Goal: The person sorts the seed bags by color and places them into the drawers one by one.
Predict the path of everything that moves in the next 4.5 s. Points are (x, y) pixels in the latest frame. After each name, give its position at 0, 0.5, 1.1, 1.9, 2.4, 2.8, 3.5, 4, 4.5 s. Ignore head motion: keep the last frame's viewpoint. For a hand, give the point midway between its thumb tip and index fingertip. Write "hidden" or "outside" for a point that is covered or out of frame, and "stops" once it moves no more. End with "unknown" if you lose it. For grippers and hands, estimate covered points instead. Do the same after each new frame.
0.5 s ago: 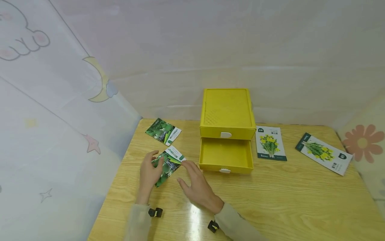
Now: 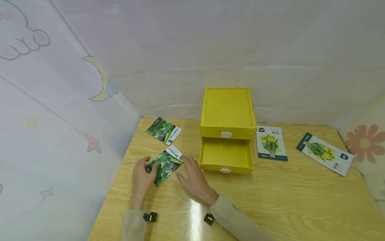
green cucumber seed packet: (165, 165) (164, 166) (164, 166) (164, 169) (164, 168) (163, 168) (157, 167) stops
left hand: (157, 162) (153, 165) (152, 170) (151, 172) (148, 171) (146, 174) (140, 171) (136, 167) (137, 165)

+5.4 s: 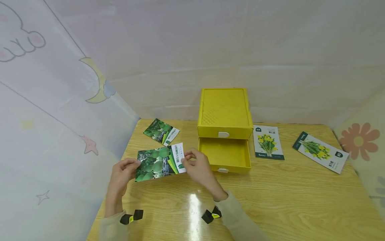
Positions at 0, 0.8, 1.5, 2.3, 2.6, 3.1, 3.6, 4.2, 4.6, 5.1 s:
green cucumber seed packet: (160, 163) (176, 161) (186, 160) (197, 159) (201, 158) (207, 159) (214, 158) (221, 157) (223, 156) (222, 154)
left hand: (143, 163) (158, 159) (167, 158) (177, 156) (181, 156) (187, 156) (192, 158) (198, 163) (201, 161) (201, 159)
right hand: (186, 159) (202, 155) (213, 156) (225, 156) (229, 156) (236, 156) (242, 156) (249, 156) (252, 158) (252, 159)

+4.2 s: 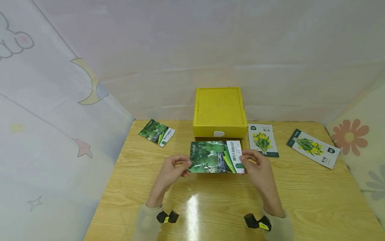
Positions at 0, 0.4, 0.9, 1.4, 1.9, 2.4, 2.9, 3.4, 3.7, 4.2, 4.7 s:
green cucumber seed packet: (217, 157) (219, 155) (218, 154) (218, 153) (218, 153) (218, 151) (218, 149) (218, 148) stops
left hand: (195, 163) (197, 161) (197, 158) (198, 157) (198, 156) (199, 155) (199, 155) (199, 152) (200, 152) (199, 151) (199, 149)

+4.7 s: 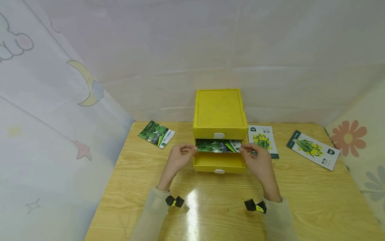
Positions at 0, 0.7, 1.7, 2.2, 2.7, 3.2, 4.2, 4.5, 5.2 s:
left hand: (200, 149) (200, 149) (191, 150) (180, 149) (168, 144) (163, 141) (159, 134) (158, 133) (153, 131)
right hand: (245, 149) (244, 149) (217, 162) (191, 171) (176, 177) (173, 173) (169, 163) (170, 161) (171, 160)

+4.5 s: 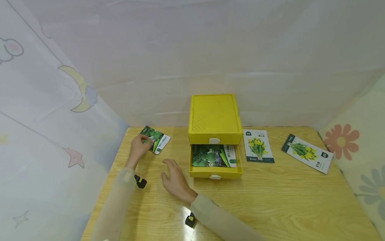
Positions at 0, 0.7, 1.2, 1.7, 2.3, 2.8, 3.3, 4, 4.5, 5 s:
green cucumber seed packet: (153, 139) (153, 140) (153, 139) (154, 143) (155, 150) (154, 153) (152, 157) (151, 160) (148, 160) (145, 161)
left hand: (153, 139) (148, 136) (146, 140) (145, 143) (147, 150) (145, 155) (139, 156) (135, 160) (132, 159) (128, 158)
right hand: (165, 167) (167, 165) (167, 164) (166, 158) (167, 159) (167, 159) (167, 162) (169, 162) (168, 161) (167, 161)

